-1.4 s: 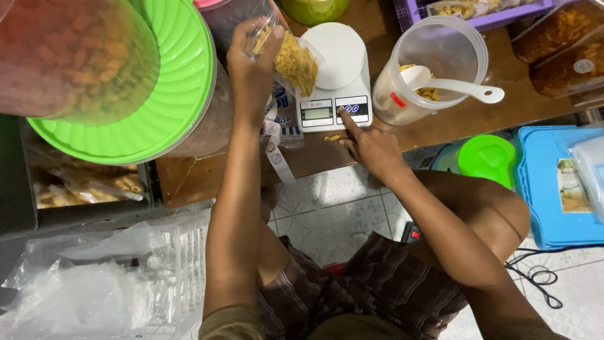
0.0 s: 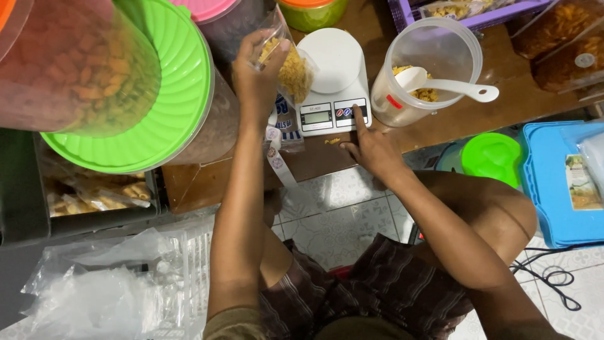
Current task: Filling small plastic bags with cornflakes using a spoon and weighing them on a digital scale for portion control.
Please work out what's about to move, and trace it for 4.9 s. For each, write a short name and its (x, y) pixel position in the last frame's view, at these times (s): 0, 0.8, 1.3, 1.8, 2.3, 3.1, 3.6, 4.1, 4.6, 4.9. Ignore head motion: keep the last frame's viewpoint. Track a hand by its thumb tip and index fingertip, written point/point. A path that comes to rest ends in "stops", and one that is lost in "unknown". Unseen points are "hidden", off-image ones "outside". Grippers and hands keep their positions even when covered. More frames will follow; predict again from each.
small clear plastic bag of cornflakes: (288, 64) (300, 59) (307, 73) (307, 77) (315, 95) (324, 102) (326, 94) (323, 92) (324, 101) (318, 102)
left hand: (288, 45)/(275, 32) (313, 69)/(297, 39) (301, 58)/(298, 42) (297, 56)/(300, 41) (302, 70)/(310, 56) (335, 91)/(322, 62) (324, 76)/(315, 51) (331, 93)/(312, 52) (320, 74)/(316, 57) (298, 63)/(307, 61)
right hand: (341, 145)/(356, 107) (340, 146)/(355, 106) (344, 134)/(357, 103) (346, 123)/(362, 89) (332, 93)/(339, 54) (330, 106)/(349, 75) (308, 131)/(336, 78) (318, 121)/(328, 92) (324, 110)/(338, 86) (343, 91)/(346, 73)

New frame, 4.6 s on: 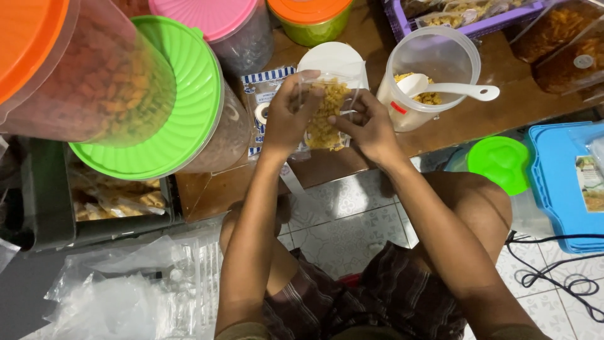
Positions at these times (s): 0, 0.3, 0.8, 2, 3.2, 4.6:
small clear plastic bag of cornflakes: (327, 110) (321, 112) (314, 113) (292, 98) (334, 127) (335, 129)
left hand: (321, 86)/(317, 71) (300, 77)/(309, 75) (293, 76)/(302, 77) (267, 66)/(274, 62) (325, 98)/(323, 102) (329, 103)/(328, 101)
right hand: (326, 120)/(339, 97) (344, 101)/(347, 85) (348, 111)/(342, 102) (347, 145)/(343, 122) (361, 103)/(361, 102) (351, 109)/(356, 105)

